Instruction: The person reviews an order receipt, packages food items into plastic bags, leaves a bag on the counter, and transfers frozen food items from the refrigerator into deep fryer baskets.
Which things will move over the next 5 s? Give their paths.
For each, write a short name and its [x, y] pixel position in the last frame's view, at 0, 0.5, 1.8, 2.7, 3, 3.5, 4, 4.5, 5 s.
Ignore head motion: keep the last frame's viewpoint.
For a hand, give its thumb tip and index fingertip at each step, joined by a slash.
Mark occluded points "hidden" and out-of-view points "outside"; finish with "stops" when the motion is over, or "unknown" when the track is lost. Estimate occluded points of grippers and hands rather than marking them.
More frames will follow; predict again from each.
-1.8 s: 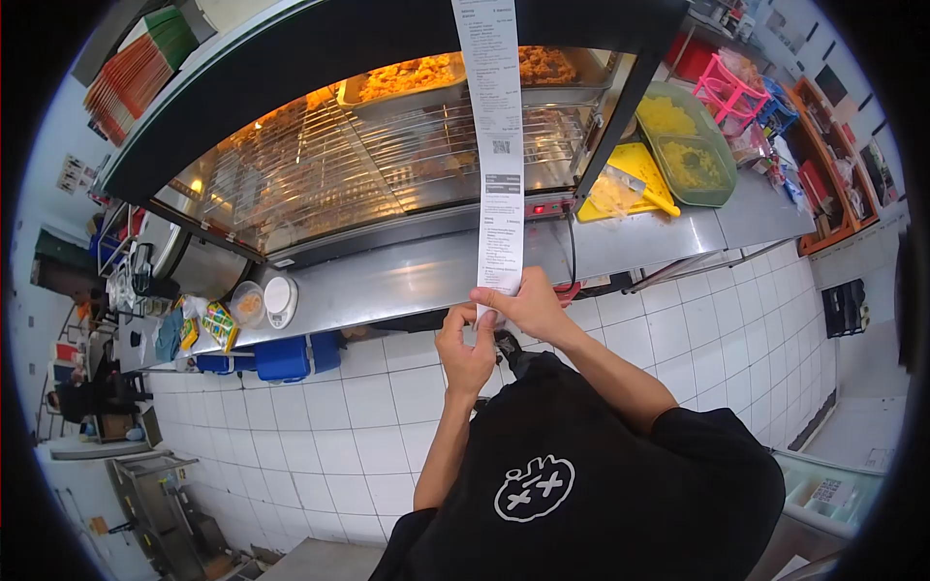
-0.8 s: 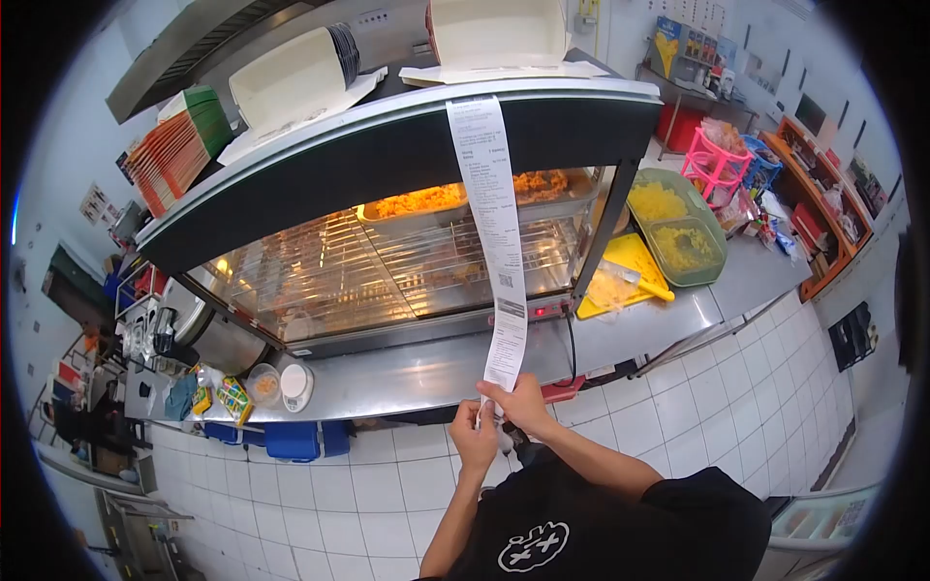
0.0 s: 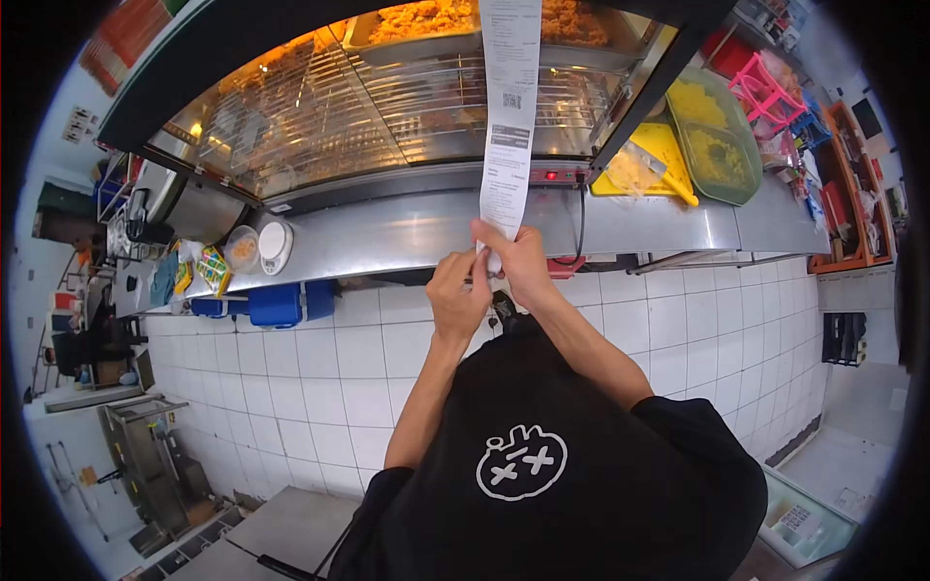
long white order receipt: [511, 102] [556, 106] outside stops
curled white order receipt: hidden [478, 298] [436, 267] [369, 168] outside [328, 57] [358, 102] [303, 127] [286, 119]
left hand: [483, 253]/[482, 252] [478, 259]/[476, 266] [430, 302]/[410, 270] [439, 379]/[446, 371] [385, 285]/[386, 273] [360, 162]/[325, 91] [388, 318]/[398, 302] [343, 307]/[345, 297] [321, 308]/[321, 303]
right hand: [477, 223]/[477, 236] [481, 241]/[487, 245] [435, 188]/[427, 185] outside outside outside outside [210, 7]/[214, 0] outside

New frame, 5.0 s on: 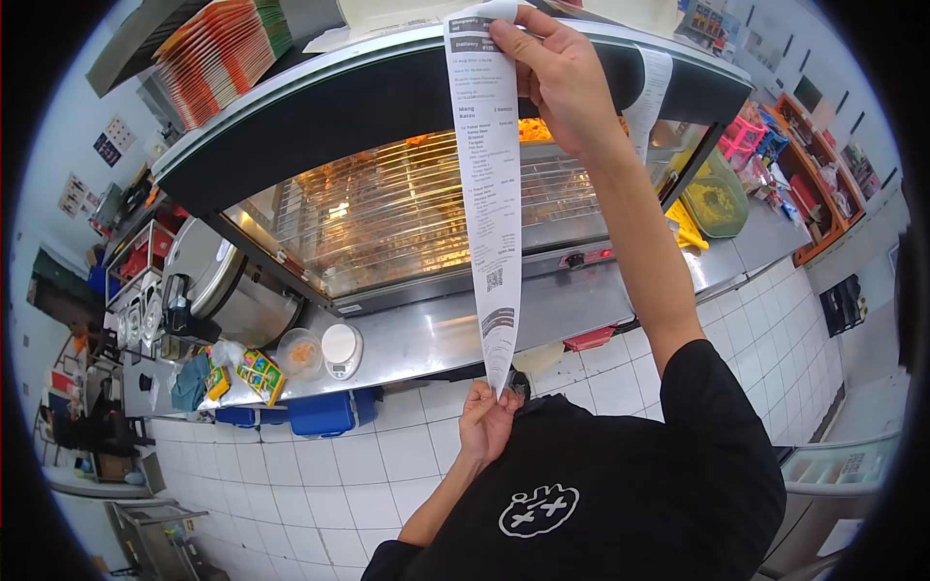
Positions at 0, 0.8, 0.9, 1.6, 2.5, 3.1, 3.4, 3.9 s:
long white order receipt: [648, 102] [648, 102] [648, 102] [648, 102] [648, 102] [657, 108] [646, 116] [617, 172]
curled white order receipt: [491, 203] [546, 172] [539, 135] [525, 63] [529, 95] [519, 84] stops
left hand: [488, 394]/[486, 390] [484, 294]/[489, 279] [496, 172]/[509, 151] [553, 56]/[561, 31] [568, 64]/[554, 28] [665, 109]/[621, 52] [665, 142]/[645, 112] [620, 302]/[618, 298]
right hand: [497, 24]/[476, 28] [551, 59]/[566, 41] [557, 60]/[574, 40] [573, 58]/[585, 41] [649, 239]/[632, 226] [691, 79]/[676, 55] [692, 77]/[674, 55] [680, 67]/[663, 54]

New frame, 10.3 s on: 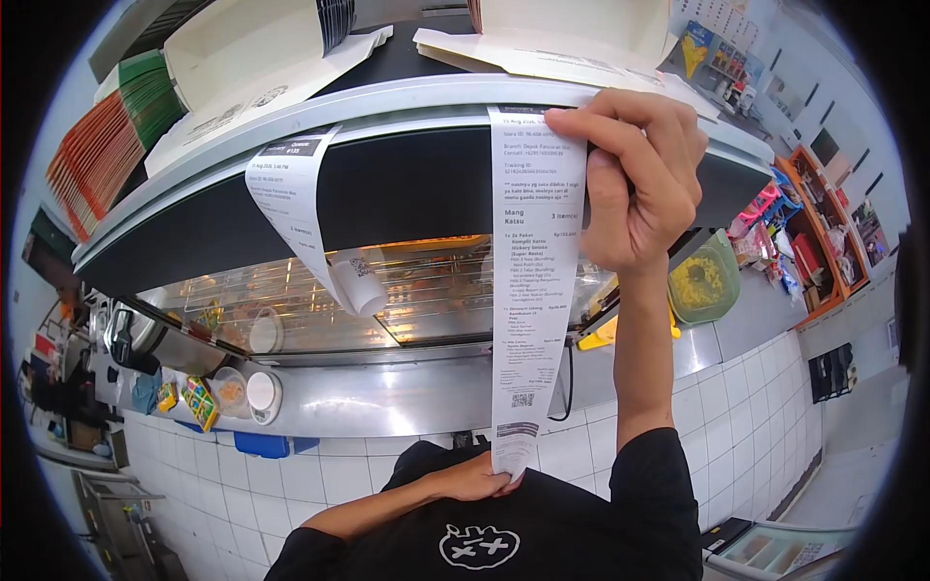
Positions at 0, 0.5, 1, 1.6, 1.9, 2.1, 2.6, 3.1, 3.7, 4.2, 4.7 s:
right hand: [604, 152]/[571, 122] [609, 137]/[574, 109] [604, 145]/[564, 118] [618, 144]/[585, 112] [625, 147]/[585, 118] [615, 145]/[574, 121] [611, 158]/[582, 132] [610, 154]/[581, 130] [601, 152]/[580, 123] [609, 149]/[582, 121] [608, 149]/[582, 119]

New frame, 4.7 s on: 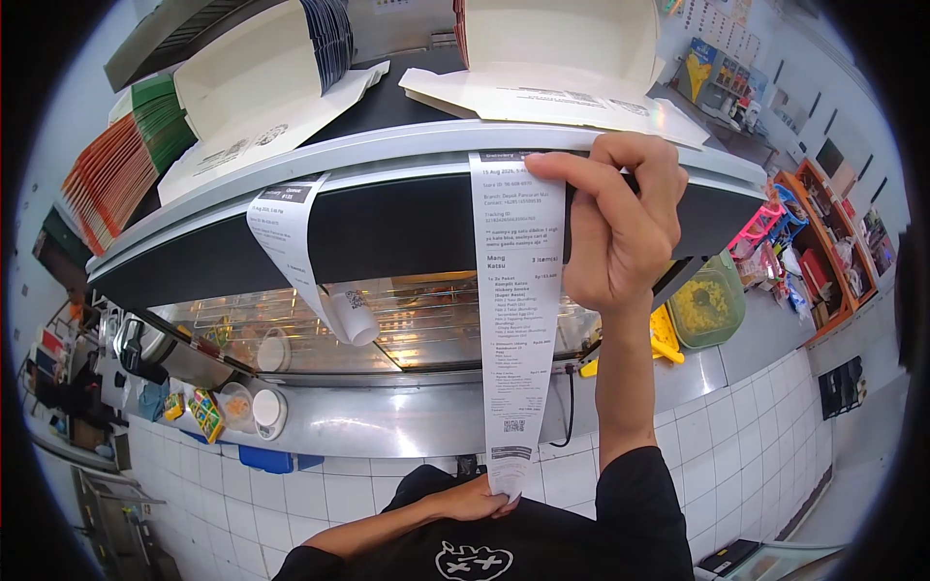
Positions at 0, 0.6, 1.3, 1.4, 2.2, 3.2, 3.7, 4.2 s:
long white order receipt: [519, 331] [519, 329] [522, 331] [522, 330] [509, 357] hidden hidden hidden
left hand: [504, 502]/[502, 509] [507, 502]/[510, 505] [511, 502]/[511, 506] [511, 501]/[512, 505] [452, 498]/[451, 479] [592, 569]/[591, 565] outside unknown
right hand: [583, 190]/[554, 162] [581, 191]/[554, 166] [580, 198]/[555, 166] [583, 190]/[555, 162] [597, 169]/[566, 117] outside outside outside

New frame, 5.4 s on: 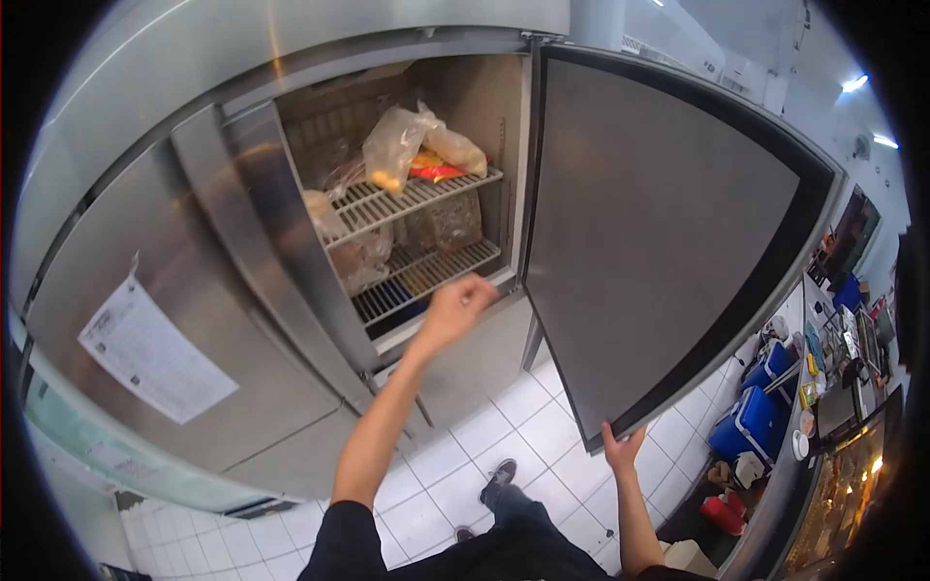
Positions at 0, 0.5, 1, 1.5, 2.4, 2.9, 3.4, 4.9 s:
stainless steel refrigerator door: [661, 240] [677, 231] [669, 236] [471, 350] [706, 350] hidden hidden hidden
clear plastic bag of frozen food: [455, 148] [475, 140] [445, 219] [347, 518] [770, 525] outside hidden hidden
left hand: [491, 292]/[494, 292] [468, 120]/[459, 130] [403, 193]/[418, 188] [284, 479]/[304, 466] [726, 533]/[730, 519] outside outside unknown
right hand: [602, 428]/[630, 409] [588, 439]/[616, 422] [585, 432]/[610, 419] [484, 475]/[485, 454] [739, 540]/[736, 530] outside outside unknown

